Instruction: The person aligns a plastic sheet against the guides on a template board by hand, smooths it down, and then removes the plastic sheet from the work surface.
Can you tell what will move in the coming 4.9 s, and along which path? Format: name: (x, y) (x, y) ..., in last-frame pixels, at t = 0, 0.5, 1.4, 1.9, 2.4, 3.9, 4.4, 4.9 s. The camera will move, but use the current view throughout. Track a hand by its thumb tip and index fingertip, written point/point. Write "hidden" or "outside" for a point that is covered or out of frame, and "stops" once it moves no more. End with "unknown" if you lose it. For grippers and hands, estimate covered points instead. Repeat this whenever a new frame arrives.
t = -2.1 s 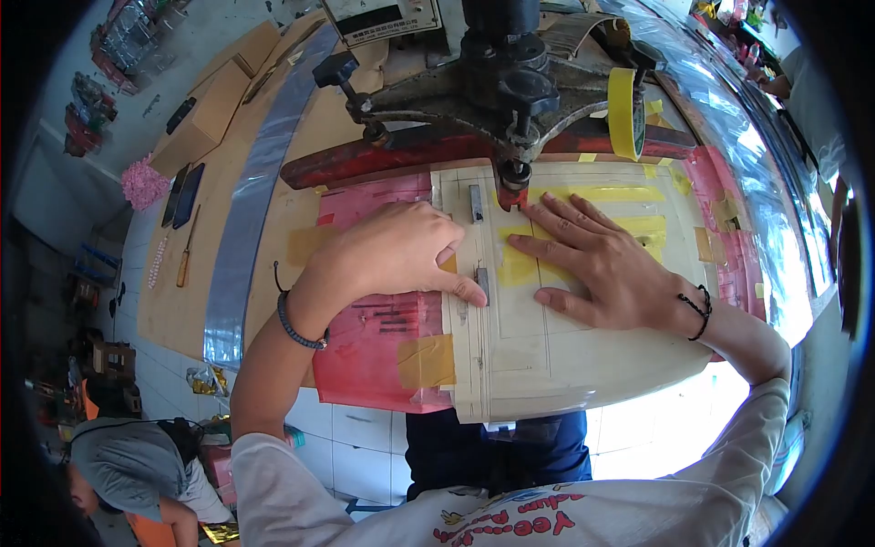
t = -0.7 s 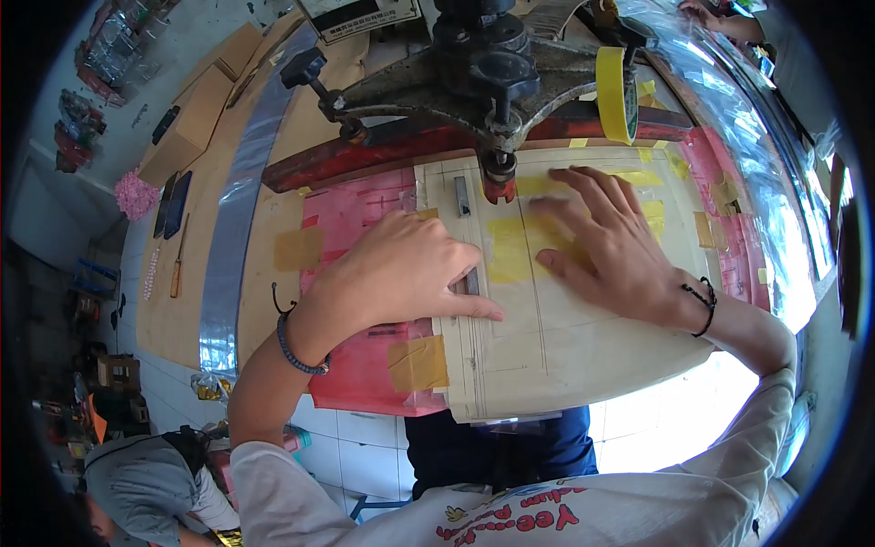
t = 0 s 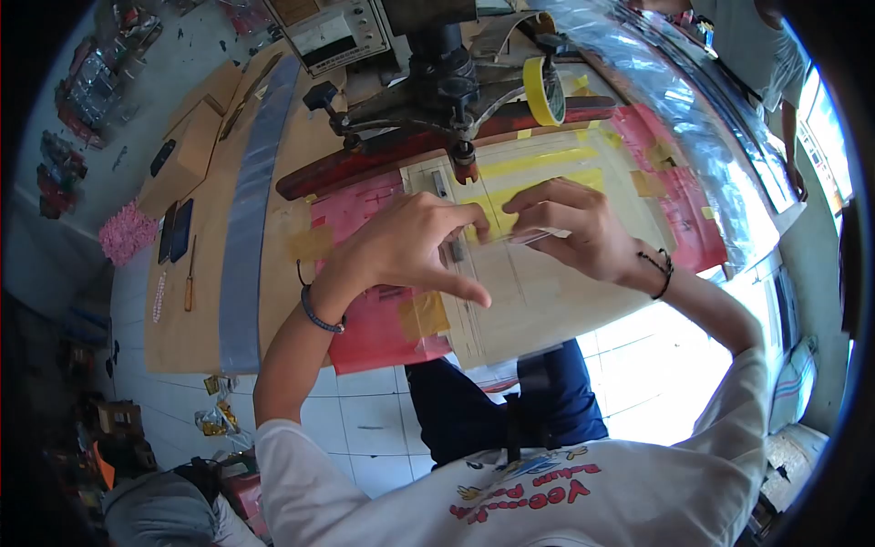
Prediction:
clear plastic sheet: (526, 280) (288, 260) hidden hidden (357, 535) (581, 349) (561, 362) (514, 338)
right hand: (526, 244)/(521, 234) (465, 382)/(448, 356) unknown

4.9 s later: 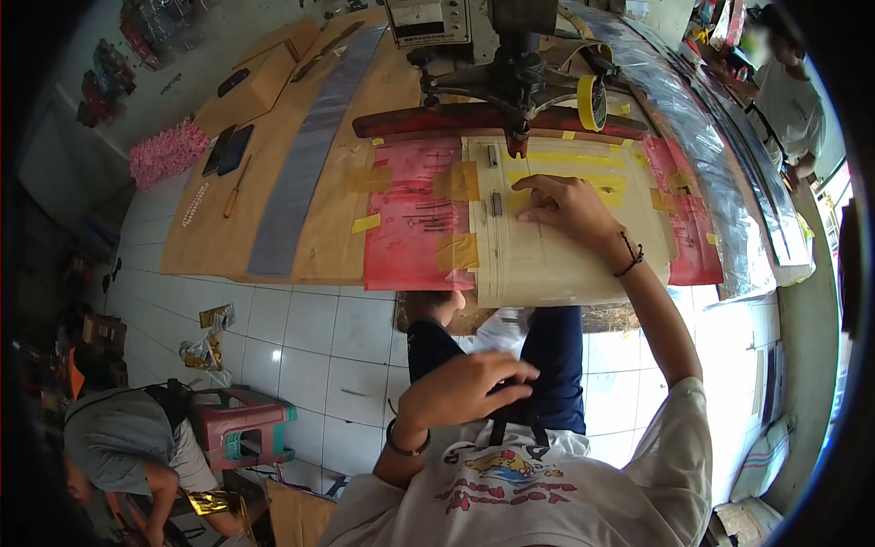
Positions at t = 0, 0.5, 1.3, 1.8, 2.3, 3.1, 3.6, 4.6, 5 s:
clear plastic sheet: (530, 290) (546, 265) (547, 266) (548, 266) (547, 265) (543, 259) (541, 261) stops
left hand: (527, 395)/(537, 368) (558, 319)/(549, 268) (564, 285)/(544, 230) (564, 287)/(543, 228) (562, 282)/(542, 225) (530, 246)/(516, 212) (536, 250)/(520, 213) (532, 247)/(517, 211) (530, 245)/(513, 208)
right hand: (523, 223)/(520, 184) (533, 219)/(525, 198) (552, 226)/(544, 203) (552, 227)/(543, 201) (544, 215)/(535, 190) (539, 216)/(535, 185) (532, 223)/(532, 187) (540, 213)/(542, 181) (540, 221)/(539, 195)

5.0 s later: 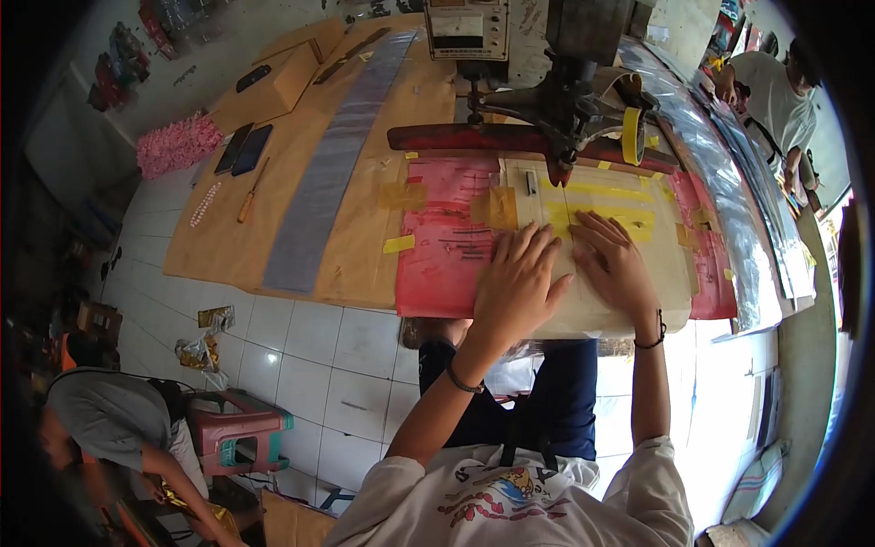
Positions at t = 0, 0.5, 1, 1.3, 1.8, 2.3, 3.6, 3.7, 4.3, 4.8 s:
left hand: (568, 277)/(552, 239) (567, 278)/(553, 239) (562, 277)/(551, 233) (563, 278)/(554, 235) (577, 296)/(553, 245) (573, 324)/(563, 253) (579, 314)/(563, 251) (582, 305)/(563, 244) (577, 300)/(558, 267) (572, 294)/(561, 259)
right hand: (578, 254)/(577, 226) (570, 254)/(574, 219) (576, 266)/(580, 232) (574, 269)/(574, 233) (586, 241)/(585, 213) (577, 243)/(574, 213) (573, 249)/(570, 216) (575, 249)/(572, 219) (562, 209)/(557, 184) (544, 189)/(542, 168)

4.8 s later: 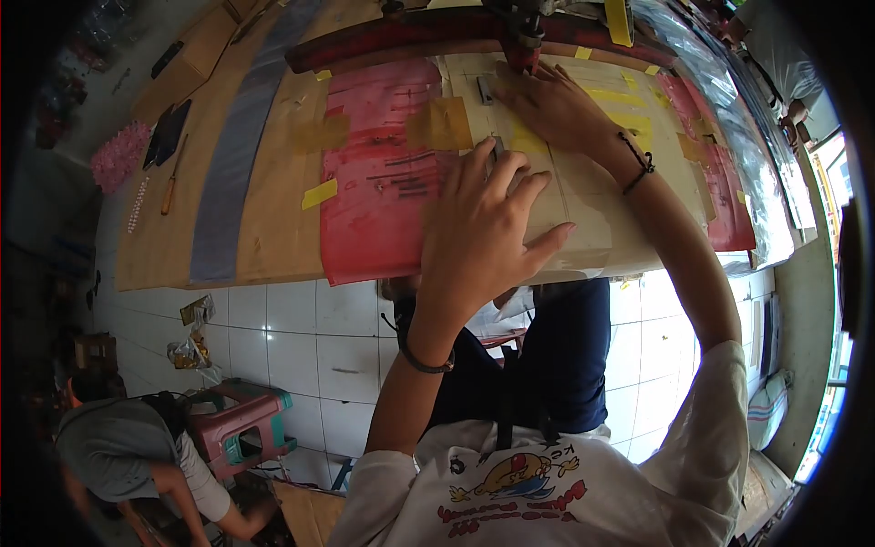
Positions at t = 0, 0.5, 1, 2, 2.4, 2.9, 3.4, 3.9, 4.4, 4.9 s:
left hand: (558, 226)/(537, 180) (561, 217)/(538, 168) (557, 218)/(538, 172) (556, 218)/(532, 182) (551, 212)/(531, 173) (555, 217)/(532, 162) (557, 220)/(534, 162) (512, 188)/(508, 156) (526, 195)/(510, 158) (525, 195)/(509, 157)
right hand: (503, 96)/(499, 72) (554, 160)/(546, 115) (557, 161)/(545, 121) (558, 163)/(545, 125) (561, 149)/(544, 122) (559, 152)/(544, 122) (565, 144)/(544, 120) stops

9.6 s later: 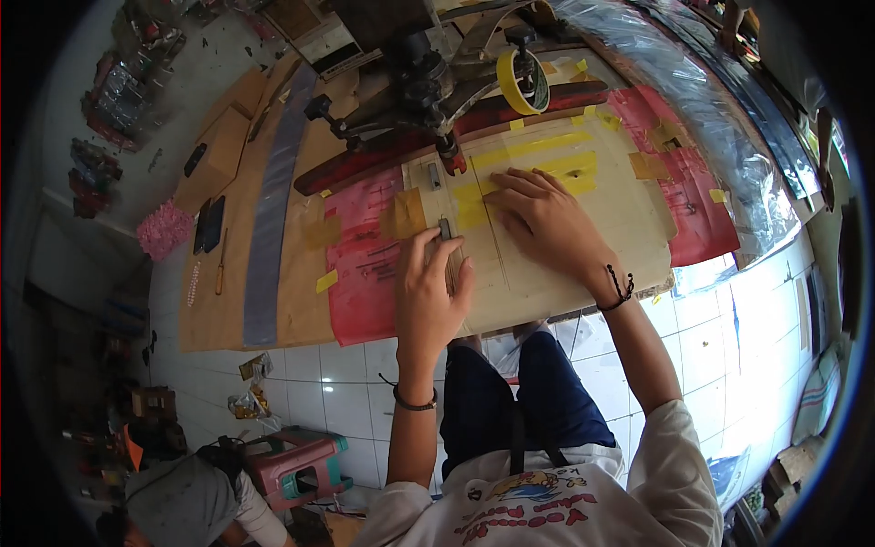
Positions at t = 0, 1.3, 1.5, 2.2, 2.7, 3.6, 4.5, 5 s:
left hand: (466, 261)/(457, 240) (471, 262)/(457, 243) (469, 262)/(455, 237) (485, 275)/(470, 256) (482, 270)/(471, 252) (478, 268)/(464, 253) (480, 269)/(463, 241) (484, 270)/(467, 239)
right hand: (505, 214)/(494, 199) (491, 219)/(483, 182) (497, 214)/(492, 177) (506, 204)/(509, 177) (495, 201)/(492, 182) (525, 257)/(532, 211) (491, 205)/(491, 174) (489, 223)/(490, 180)

